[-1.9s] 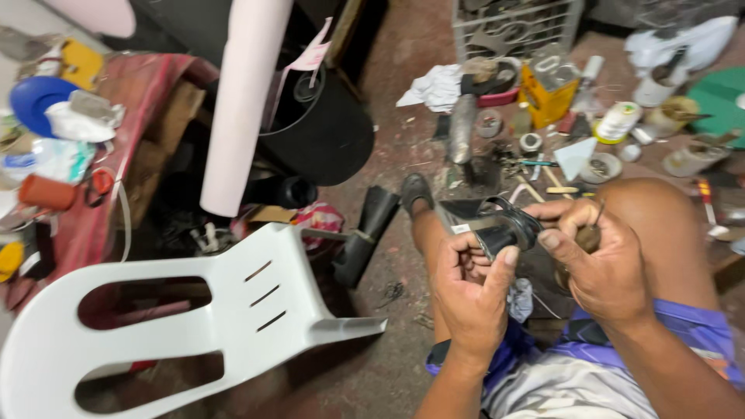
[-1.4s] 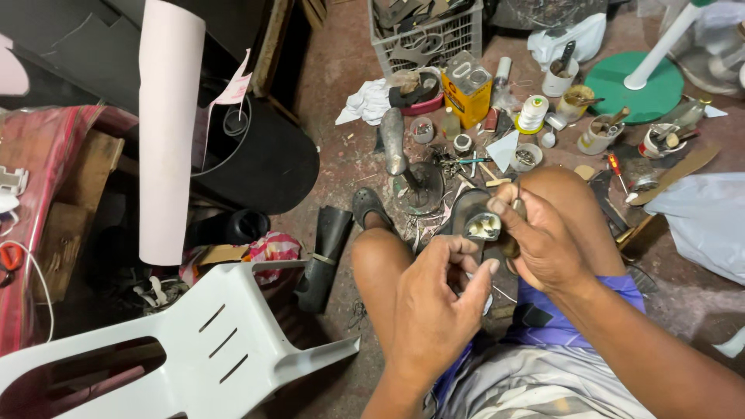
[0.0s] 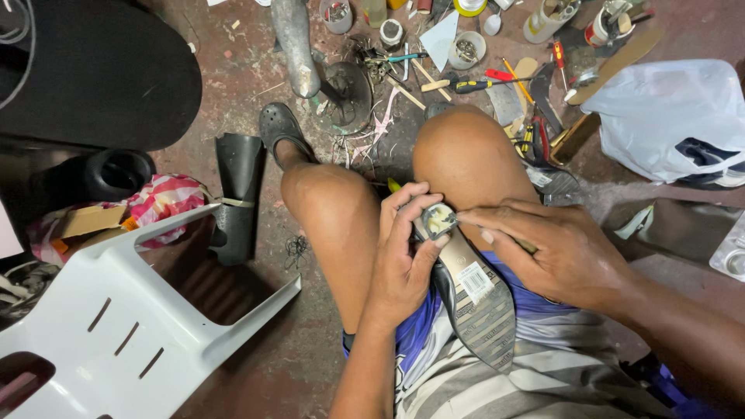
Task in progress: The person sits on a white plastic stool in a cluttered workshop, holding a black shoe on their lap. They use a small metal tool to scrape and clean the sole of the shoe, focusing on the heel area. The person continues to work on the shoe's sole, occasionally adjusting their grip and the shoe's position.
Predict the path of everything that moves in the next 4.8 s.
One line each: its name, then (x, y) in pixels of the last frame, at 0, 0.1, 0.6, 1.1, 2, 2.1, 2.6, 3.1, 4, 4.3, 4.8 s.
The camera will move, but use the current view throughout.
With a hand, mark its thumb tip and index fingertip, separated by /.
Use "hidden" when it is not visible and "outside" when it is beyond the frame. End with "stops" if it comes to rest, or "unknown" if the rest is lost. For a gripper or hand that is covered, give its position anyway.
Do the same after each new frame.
black high-heeled shoe: (468, 283) (466, 281) (466, 279) (462, 275) (462, 278) (462, 280) (465, 276) stops
small metal tool with wooden handle: (501, 234) (499, 232) (494, 233) (487, 230) (476, 225) (475, 224) (474, 224) (473, 221) (470, 217) (472, 219) (477, 214)
left hand: (442, 237)/(435, 199) (440, 236)/(434, 198) (439, 238)/(434, 198) (434, 234)/(429, 196) (433, 229)/(425, 200) stops
right hand: (492, 236)/(467, 213) (488, 236)/(466, 214) (486, 245)/(468, 219) (472, 244)/(468, 224) (470, 227)/(445, 212) (467, 228)/(444, 212) (470, 232)/(451, 212) (487, 249)/(455, 210) (470, 224)/(451, 208) (469, 225)/(445, 210) (477, 220)/(449, 207)

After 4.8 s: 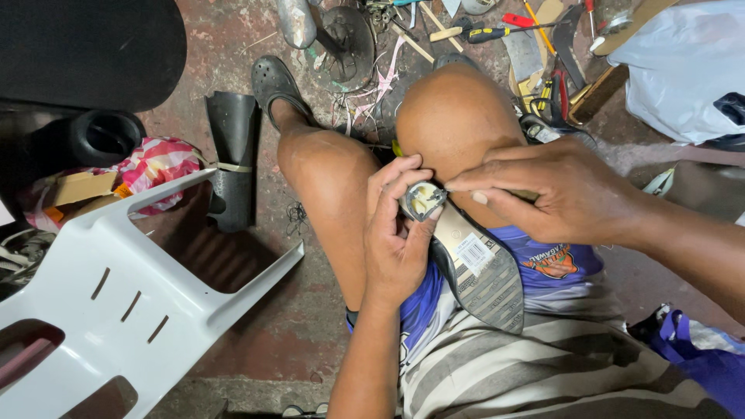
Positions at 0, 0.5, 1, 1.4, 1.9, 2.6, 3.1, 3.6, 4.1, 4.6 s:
black high-heeled shoe: (468, 255) (470, 253) (466, 266) (466, 259) (468, 269) (469, 260) (476, 287) (474, 287) (436, 283) (437, 283)
small metal tool with wooden handle: (487, 191) (476, 205) (478, 206) (480, 206) (483, 208) hidden hidden hidden (460, 226) (432, 232)
left hand: (437, 207)/(427, 174) (438, 208)/(429, 172) (426, 210)/(420, 165) (432, 208)/(417, 164) (433, 211)/(424, 173) (437, 209)/(427, 174) (427, 208)/(416, 167) (433, 211)/(419, 168) (402, 224)/(384, 191) (407, 231)/(396, 195)
right hand: (487, 198)/(456, 183) (483, 215)/(463, 193) (474, 217)/(476, 210) (469, 197)/(459, 189) (486, 227)/(462, 202) (476, 217)/(475, 207) (480, 218)/(475, 203) (495, 222)/(492, 219) (476, 241)/(437, 216) (452, 243)/(425, 222)

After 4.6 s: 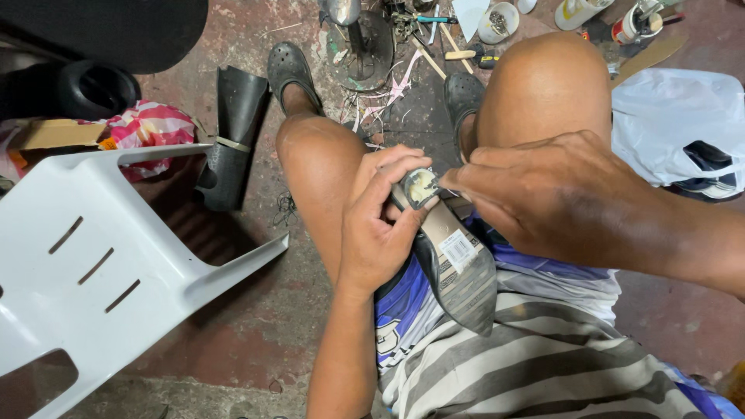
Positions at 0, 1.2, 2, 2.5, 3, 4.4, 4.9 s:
black high-heeled shoe: (452, 254) (463, 247) (451, 272) (463, 253) (464, 258) (477, 257) (482, 256)
small metal tool with wooden handle: (461, 196) hidden (517, 198) (480, 217) hidden (515, 191) (530, 212)
left hand: (427, 202)/(424, 163) (439, 196)/(446, 159) (437, 212)/(435, 179) (446, 207)/(449, 172) (447, 213)/(459, 170) (469, 213)/(477, 174) (473, 209)/(483, 169)
right hand: (478, 208)/(456, 184) (536, 200)/(525, 190) (508, 211)/(490, 188) (481, 222)/(461, 195) (498, 237)/(471, 202) (500, 211)/(497, 200) (516, 218)/(495, 194)

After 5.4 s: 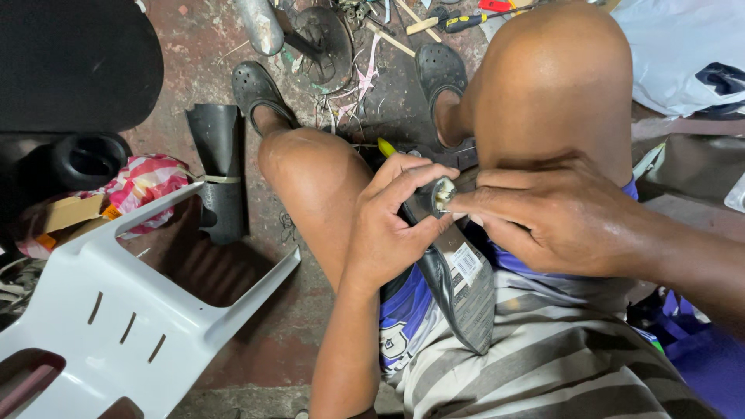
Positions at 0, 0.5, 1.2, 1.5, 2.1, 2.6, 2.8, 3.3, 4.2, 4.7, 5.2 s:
black high-heeled shoe: (459, 268) (454, 266) (454, 285) (456, 289) (458, 290) (462, 290) (459, 289) (457, 284) (456, 280) (455, 277) (461, 275)
small metal tool with wooden handle: (489, 220) hidden hidden hidden hidden hidden (512, 208) (505, 201) (482, 215) (479, 217) (477, 219)
left hand: (455, 213)/(450, 169) (447, 212)/(445, 167) (468, 232)/(455, 184) (470, 236)/(454, 190) (468, 240)/(452, 196) (464, 240)/(455, 195) (463, 240)/(451, 199) (465, 236)/(449, 197) (462, 224)/(442, 187) (464, 220)/(443, 181) (461, 214)/(441, 176)
right hand: (484, 222)/(456, 205) (476, 235)/(466, 212) (480, 227)/(460, 220) (482, 228)/(491, 222) (490, 235)/(470, 229) (497, 230)/(460, 228) (506, 226)/(468, 217) (490, 217)/(464, 197) (479, 223)/(449, 194) (485, 229)/(461, 203) (469, 217)/(461, 197)

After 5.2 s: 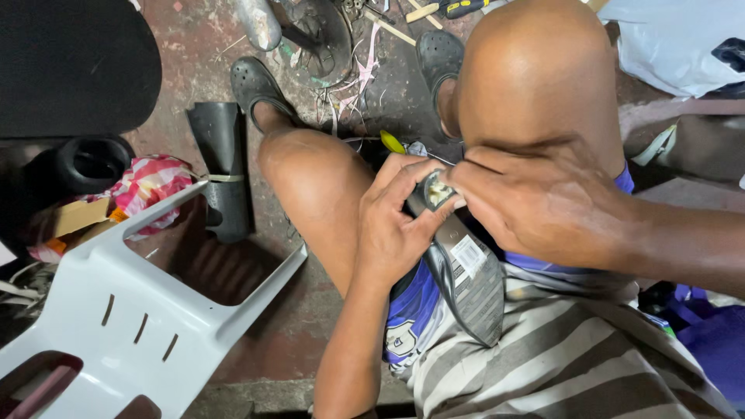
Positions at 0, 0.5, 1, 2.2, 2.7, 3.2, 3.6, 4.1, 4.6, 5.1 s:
black high-heeled shoe: (462, 261) (456, 263) (457, 264) (456, 265) (323, 290) (296, 299) (439, 276) (454, 286) stops
small metal tool with wooden handle: (476, 203) (474, 205) (478, 193) (485, 202) (487, 207) (489, 212) (491, 216) (478, 222) (471, 221) (457, 211)
left hand: (461, 200)/(440, 162) (458, 205)/(436, 169) (455, 207)/(432, 169) (462, 211)/(435, 168) (499, 204)/(491, 181) (487, 198)/(476, 186) (453, 226)/(432, 188) stops
right hand: (469, 202)/(460, 183) (460, 201)/(452, 187) (454, 193)/(449, 180) (463, 200)/(445, 183) (411, 159)/(398, 137) (377, 154)/(369, 124) (477, 221)/(457, 196) (460, 222)/(435, 200) (461, 222)/(439, 202) (434, 208)/(428, 193)

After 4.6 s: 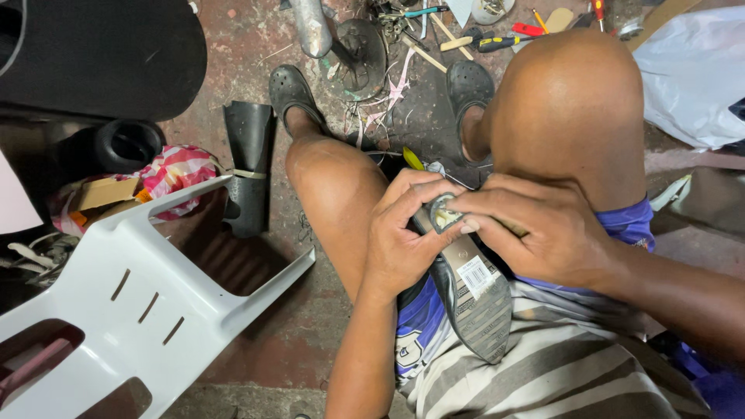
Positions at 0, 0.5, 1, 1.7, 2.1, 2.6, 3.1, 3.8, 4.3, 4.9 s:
small metal tool with wooden handle: (489, 220) (478, 208) (484, 212) (496, 213) hidden hidden hidden hidden hidden hidden
left hand: (472, 226)/(453, 187) (469, 229)/(452, 190) (470, 225)/(452, 182) (473, 225)/(454, 186) (475, 222)/(455, 181) (462, 223)/(458, 180) (465, 206)/(448, 173) (466, 220)/(444, 184) (472, 221)/(460, 188) (481, 233)/(468, 197)
right hand: (479, 221)/(461, 200) (457, 204)/(454, 190) (463, 208)/(455, 187) (485, 218)/(474, 194) (484, 221)/(463, 196) (488, 223)/(480, 207) (514, 201)/(492, 167) (475, 225)/(451, 195) (479, 218)/(471, 205) (504, 211)/(496, 199)

